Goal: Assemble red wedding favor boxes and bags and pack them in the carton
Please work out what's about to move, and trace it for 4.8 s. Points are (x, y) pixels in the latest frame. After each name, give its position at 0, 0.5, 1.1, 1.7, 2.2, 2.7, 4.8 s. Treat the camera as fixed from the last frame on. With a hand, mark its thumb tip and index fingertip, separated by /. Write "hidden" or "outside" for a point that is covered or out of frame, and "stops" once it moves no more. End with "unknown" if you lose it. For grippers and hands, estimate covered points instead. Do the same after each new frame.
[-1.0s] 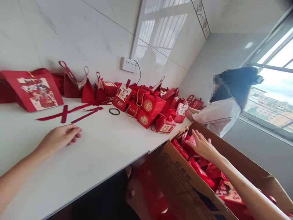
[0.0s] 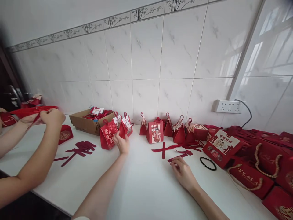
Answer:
red floral favor bag with gold characters: (109, 134) (115, 133) (186, 169) (187, 175) (186, 176) (185, 176) (189, 176)
left hand: (126, 134)/(119, 130) (114, 134)/(108, 132) (180, 165)/(178, 155) (182, 158)/(181, 157) (184, 160)/(182, 158) (183, 160)/(181, 160) (191, 151)/(186, 153)
right hand: (173, 162)/(171, 168) (172, 162)/(170, 167) (200, 154)/(197, 147) (193, 159)/(188, 157) (192, 160)/(187, 149) (188, 154)/(186, 156) (188, 158)/(186, 157)

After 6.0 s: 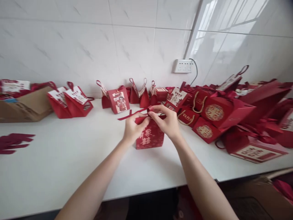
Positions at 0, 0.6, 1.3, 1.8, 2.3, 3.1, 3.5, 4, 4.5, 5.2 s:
red floral favor bag with gold characters: (150, 133) (152, 134) (151, 136) (150, 134) (150, 134) (173, 169) hidden outside outside hidden
left hand: (150, 118)/(149, 118) (149, 119)/(149, 119) (153, 121)/(151, 120) (150, 119)/(150, 119) (150, 119)/(150, 119) (157, 116)/(171, 127) outside/(284, 202) outside/(257, 194) outside/(270, 208) unknown
right hand: (150, 113)/(149, 111) (151, 112)/(153, 107) (150, 118)/(150, 112) (151, 114)/(150, 112) (152, 120)/(152, 121) (202, 96)/(196, 105) unknown

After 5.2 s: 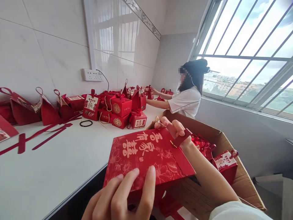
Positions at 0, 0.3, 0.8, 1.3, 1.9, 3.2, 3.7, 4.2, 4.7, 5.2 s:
red floral favor bag with gold characters: (146, 159) (157, 168) (166, 164) (160, 159) (161, 161) (149, 168) (154, 175) (160, 176) (163, 190) (226, 173)
right hand: (182, 138)/(180, 137) (196, 144)/(191, 143) (176, 131)/(172, 129) (176, 122)/(167, 120) (170, 130)/(170, 133) (164, 130)/(163, 134) (165, 137)/(165, 141) (168, 132)/(168, 137) (189, 167)/(181, 169) (231, 133)/(232, 135)

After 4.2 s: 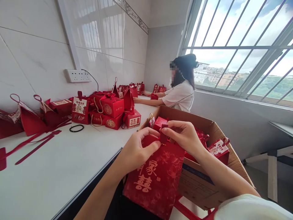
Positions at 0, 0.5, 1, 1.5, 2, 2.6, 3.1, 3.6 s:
red floral favor bag with gold characters: (155, 176) (159, 190) (219, 163) (196, 136) (187, 143) (195, 120) (195, 134) (191, 144)
left hand: (161, 141)/(159, 136) (170, 171)/(173, 155) (155, 144)/(155, 146) (135, 141)/(136, 142) (181, 134)/(175, 129) (181, 164)/(183, 155) (180, 164)/(182, 152) (179, 165)/(181, 153)
right hand: (160, 129)/(161, 135) (184, 163)/(175, 166) (222, 124)/(223, 126) (201, 116)/(203, 119) (219, 117)/(207, 118) (205, 118)/(212, 112) (201, 126)/(209, 124) (182, 129)/(186, 131)

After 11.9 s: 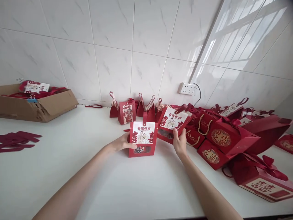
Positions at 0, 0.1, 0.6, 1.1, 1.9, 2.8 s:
red window favor bag with white couple card: (143, 139) (144, 142) (152, 148) (151, 149) stops
red window favor bag with white couple card: (173, 125) (164, 129) (164, 125) stops
left hand: (137, 148)/(143, 136) (138, 153)/(144, 138) (145, 159)/(152, 142) (143, 135)/(141, 138) (153, 134)/(151, 134) (155, 137)/(152, 136)
right hand: (173, 129)/(174, 126) (168, 130)/(170, 127) (168, 137)/(163, 138) (169, 138)/(170, 149) (159, 136)/(155, 134) (160, 136)/(163, 132)

